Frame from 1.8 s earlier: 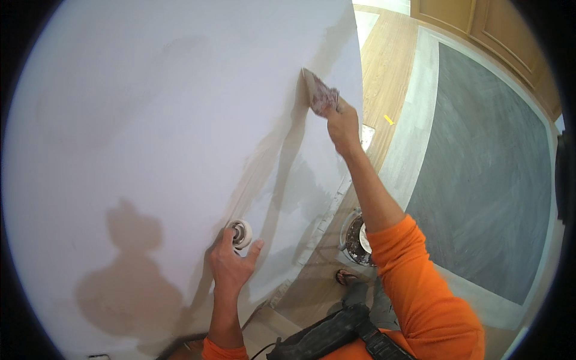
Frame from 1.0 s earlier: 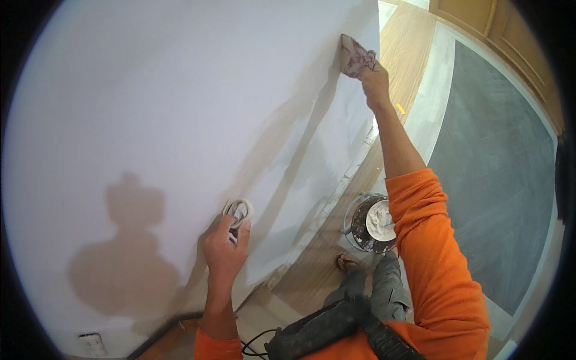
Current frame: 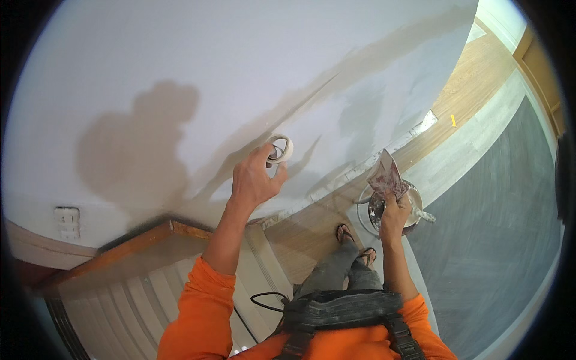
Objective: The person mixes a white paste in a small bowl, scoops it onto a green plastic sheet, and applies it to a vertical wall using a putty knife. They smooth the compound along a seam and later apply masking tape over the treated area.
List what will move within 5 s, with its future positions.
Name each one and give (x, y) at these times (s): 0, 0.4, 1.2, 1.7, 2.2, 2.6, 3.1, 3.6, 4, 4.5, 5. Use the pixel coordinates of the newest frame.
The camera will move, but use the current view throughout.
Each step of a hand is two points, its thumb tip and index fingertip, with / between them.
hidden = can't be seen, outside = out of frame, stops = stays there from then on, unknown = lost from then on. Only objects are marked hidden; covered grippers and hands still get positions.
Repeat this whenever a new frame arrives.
paste-smeared pink putty scraper: (387, 176) (388, 143) (372, 90) (294, 127) (334, 101) (260, 146) (275, 148) (278, 142) (264, 143) (252, 155) (248, 155)
roll of white tape: (279, 148) (254, 165) (231, 171) (221, 195) (210, 196) (195, 196) (205, 213) (186, 210) (179, 221) (166, 234) (147, 226)
left hand: (284, 165)/(276, 151) (250, 180)/(247, 164) (232, 186)/(229, 177) (222, 205)/(217, 197) (210, 209)/(206, 201) (202, 207)/(197, 200) (202, 225)/(198, 222) (190, 222)/(181, 215) (184, 228)/(178, 221) (169, 246)/(164, 238) (152, 229)/(149, 223)
right hand: (389, 189)/(388, 180) (392, 156)/(393, 146) (368, 107)/(371, 98) (298, 149)/(298, 129) (328, 122)/(335, 110) (275, 172)/(274, 156) (276, 161)/(276, 144) (280, 159)/(282, 146) (267, 158)/(272, 145) (251, 171)/(257, 156) (249, 170)/(252, 155)

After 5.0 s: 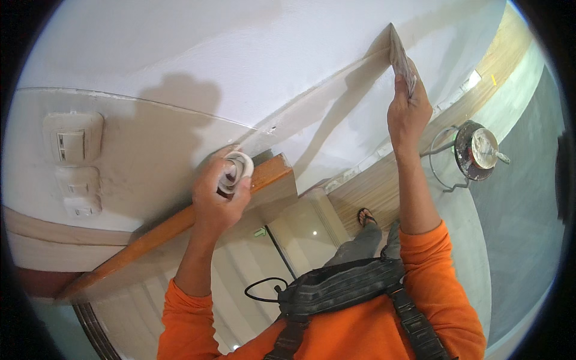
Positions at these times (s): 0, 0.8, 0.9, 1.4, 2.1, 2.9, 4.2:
paste-smeared pink putty scraper: (400, 58) (396, 57) (394, 56) (417, 67) (417, 48) (331, 89) (342, 128)
roll of white tape: (234, 171) (243, 168) (252, 166) hidden hidden hidden hidden
left hand: (241, 176)/(237, 166) (255, 162)/(248, 159) (257, 158)/(249, 158) (254, 151)/(239, 162) (258, 153)/(240, 158) (252, 145)/(236, 145) (262, 147)/(239, 150)
right hand: (401, 77)/(404, 59) (396, 78)/(401, 57) (395, 78)/(399, 57) (416, 81)/(419, 67) (417, 62)/(420, 53) (342, 109)/(345, 77) (340, 134)/(343, 114)

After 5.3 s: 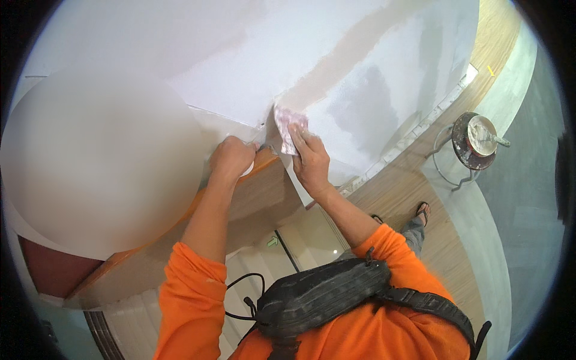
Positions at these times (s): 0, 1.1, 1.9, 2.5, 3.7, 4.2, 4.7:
paste-smeared pink putty scraper: (291, 129) (290, 122) (287, 136) (384, 167) (481, 149) stops
roll of white tape: (246, 166) (241, 170) (243, 170) (237, 167) (214, 177) (249, 168) (251, 153)
left hand: (256, 145)/(239, 152) (253, 146)/(239, 156) (254, 146)/(239, 155) (247, 144)/(236, 154) (226, 153)/(223, 161) (254, 143)/(247, 159) (257, 149)/(251, 153)
right hand: (303, 144)/(299, 121) (294, 141)/(280, 131) (300, 151)/(284, 145) (384, 182)/(382, 170) (449, 259)/(450, 264) (450, 269)/(454, 269) (403, 153)/(397, 144)

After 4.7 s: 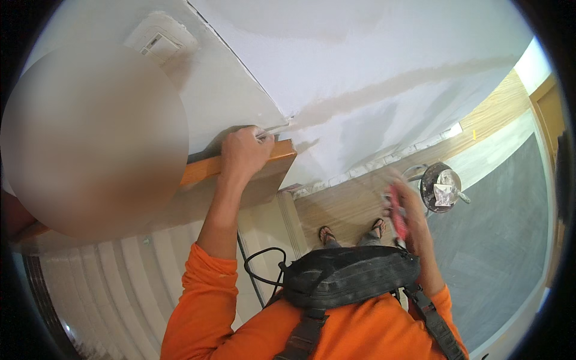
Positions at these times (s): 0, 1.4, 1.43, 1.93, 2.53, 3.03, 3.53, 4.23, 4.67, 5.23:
roll of white tape: (262, 138) (268, 168) (269, 166) (267, 166) (269, 167) (260, 165) (251, 158) (249, 160) (251, 161) (246, 161)
red utility knife: (397, 211) (291, 116) (290, 114) (293, 113) (299, 122) (332, 144) (297, 143) (291, 140) (285, 139) (285, 141)
left hand: (271, 136)/(260, 137) (279, 143)/(280, 137) (278, 143)/(280, 136) (281, 144)/(281, 138) (287, 149)/(280, 143) (277, 136)/(264, 131) (265, 136)/(246, 135) (266, 132)/(247, 133) (265, 133)/(248, 134) (259, 133)/(242, 134)
right hand: (396, 184)/(390, 174) (282, 134)/(296, 124) (282, 134)/(295, 123) (295, 126)/(300, 113) (302, 118)/(309, 121) (324, 146)/(328, 141) (295, 146)/(300, 139) (288, 144)/(294, 137) stops

